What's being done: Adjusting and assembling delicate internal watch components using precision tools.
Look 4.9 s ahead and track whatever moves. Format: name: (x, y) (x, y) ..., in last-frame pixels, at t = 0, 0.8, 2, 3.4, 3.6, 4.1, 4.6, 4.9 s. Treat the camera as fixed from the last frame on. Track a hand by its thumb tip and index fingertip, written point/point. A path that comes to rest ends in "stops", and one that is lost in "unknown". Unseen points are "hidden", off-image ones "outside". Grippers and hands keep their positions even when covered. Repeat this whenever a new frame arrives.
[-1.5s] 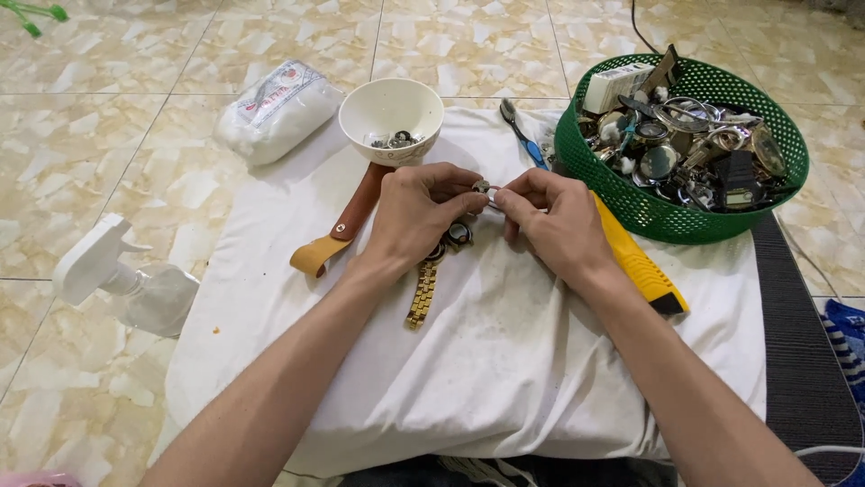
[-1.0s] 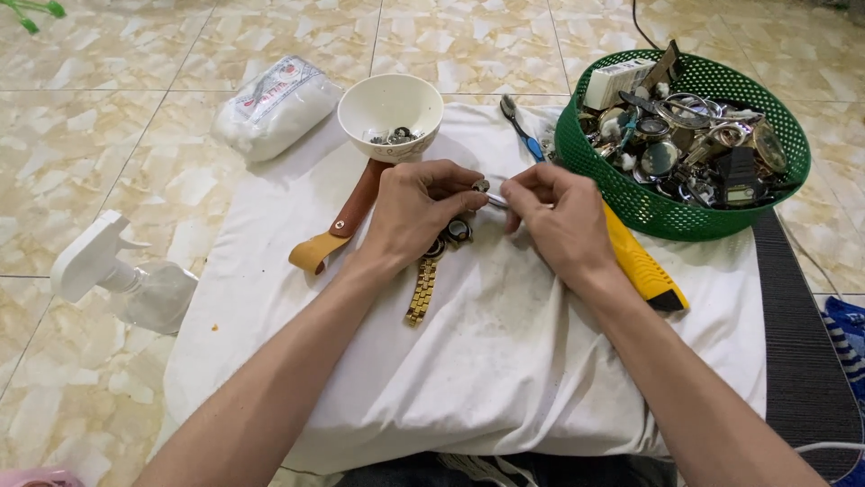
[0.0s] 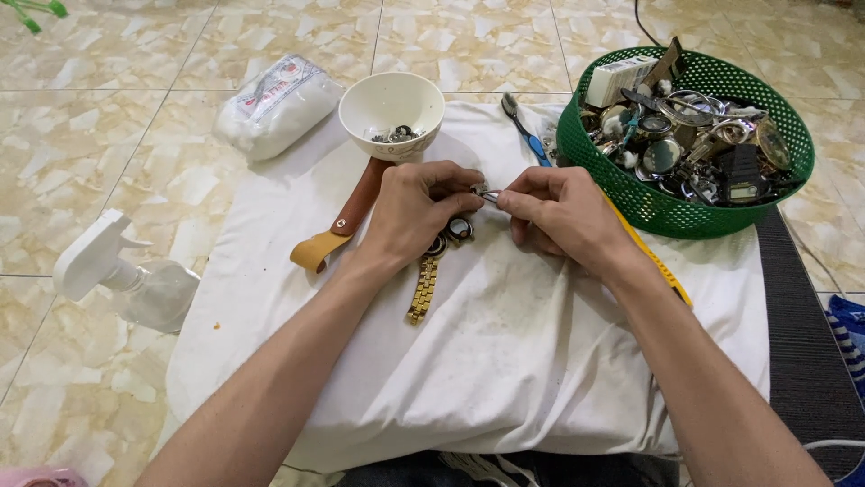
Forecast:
right hand: (509, 207)/(501, 214) (507, 207)/(502, 216) (508, 203)/(498, 204) (508, 199)/(495, 218) (507, 199)/(495, 214) (508, 197)/(496, 212) (511, 194)/(500, 211) (505, 200)/(495, 191)

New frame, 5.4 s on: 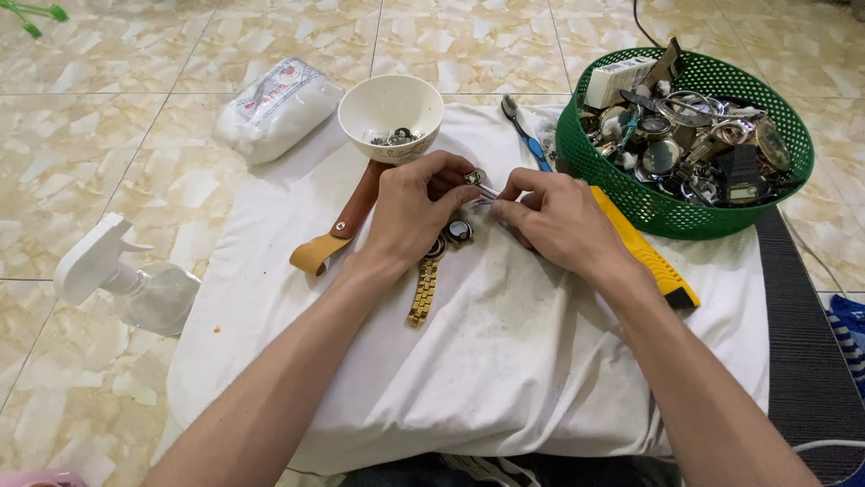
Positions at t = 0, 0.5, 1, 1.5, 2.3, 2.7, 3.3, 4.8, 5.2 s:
small metal watch movement: (474, 177) (476, 179) (480, 183) (482, 227) (474, 174) (485, 189) (513, 208) (446, 189) (445, 186)
silver tweezers: (492, 196) (497, 197) (506, 178) (528, 156) (508, 151) stops
pink curved tweezers: hidden hidden hidden hidden (525, 170) (515, 184) (541, 168) (509, 177) (511, 176)
black round watch dial: hidden hidden (476, 155) (475, 136) stops
left hand: (480, 191)/(475, 173) (483, 192)/(476, 173) (488, 193)/(484, 175) (488, 237)/(485, 217) (484, 188)/(475, 170) (490, 204)/(485, 185) (523, 218)/(516, 203) (455, 201)/(449, 186) (452, 200)/(445, 187)
right hand: (504, 211)/(502, 217) (510, 213)/(513, 225) (519, 198)/(516, 198) (530, 184)/(527, 178) (520, 184)/(521, 174) (520, 199)/(516, 193) (543, 175)/(537, 178) (492, 161)/(493, 173) (495, 164)/(497, 181)

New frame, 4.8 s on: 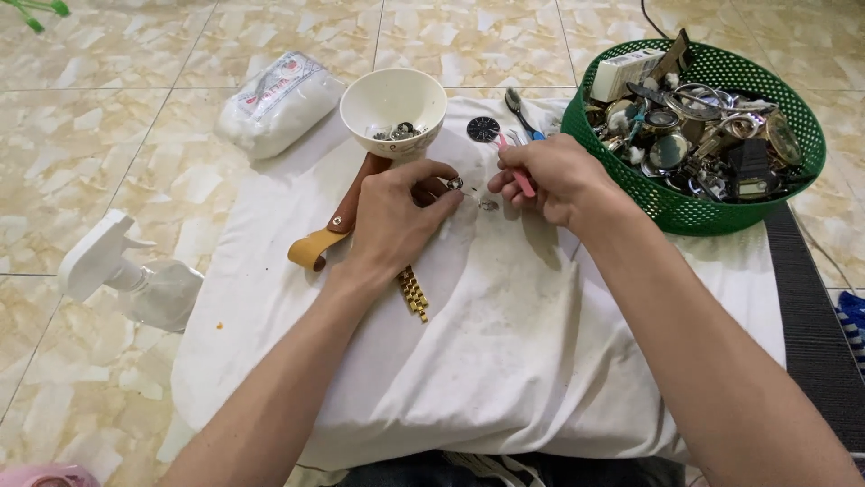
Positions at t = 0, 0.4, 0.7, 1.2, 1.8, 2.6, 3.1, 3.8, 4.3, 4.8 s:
small metal watch movement: (454, 184) (452, 181) (451, 183) (452, 183) (466, 186) (472, 190) (465, 170) stops
black round watch dial: (482, 129) (482, 129) (482, 127) (476, 128) (474, 153) (480, 167) (471, 153) (475, 159) stops
left hand: (463, 197)/(456, 182) (459, 196)/(453, 182) (460, 199)/(453, 182) (459, 200)/(453, 183) (474, 195)/(466, 175) (479, 204)/(472, 180) (480, 187)/(464, 167) (461, 192)/(463, 168) (468, 191)/(464, 168) (474, 188)/(463, 167)
right hand: (500, 156)/(501, 168) (503, 159)/(505, 176) (507, 154)/(509, 161) (506, 150)/(509, 160) (539, 176)/(533, 178) (527, 171)/(521, 171) (531, 176)/(523, 184) (531, 184)/(525, 186) stops

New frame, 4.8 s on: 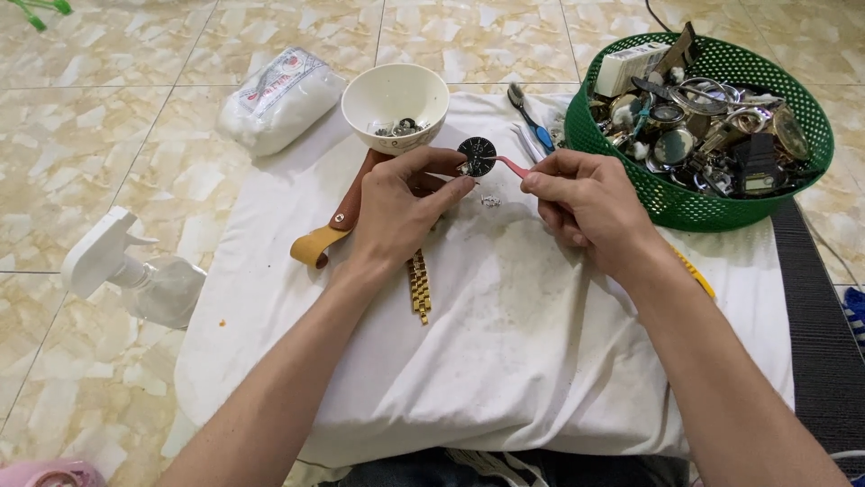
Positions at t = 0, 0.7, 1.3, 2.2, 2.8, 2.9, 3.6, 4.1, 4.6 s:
small metal watch movement: (464, 168) (463, 172) (462, 174) (473, 183) (473, 180) (474, 178) (473, 178) (485, 181) (483, 187)
pink curved tweezers: (522, 170) (520, 171) (511, 168) (514, 173) (515, 169) (517, 168) (540, 153) (526, 165) (513, 192)
left hand: (476, 183)/(465, 162) (469, 189)/(467, 166) (469, 188)/(462, 170) (484, 193)/(476, 171) (484, 191)/(474, 167) (485, 189)/(474, 165) (479, 193)/(476, 172) (490, 197)/(487, 176) (491, 206)/(482, 184)
right hand: (533, 180)/(526, 181) (533, 180)/(526, 182) (526, 166)/(518, 177) (523, 180)/(522, 168) (526, 177)/(522, 171) (529, 173)/(524, 175) (551, 169)/(544, 168) (535, 180)/(521, 178) (521, 200)/(515, 194)

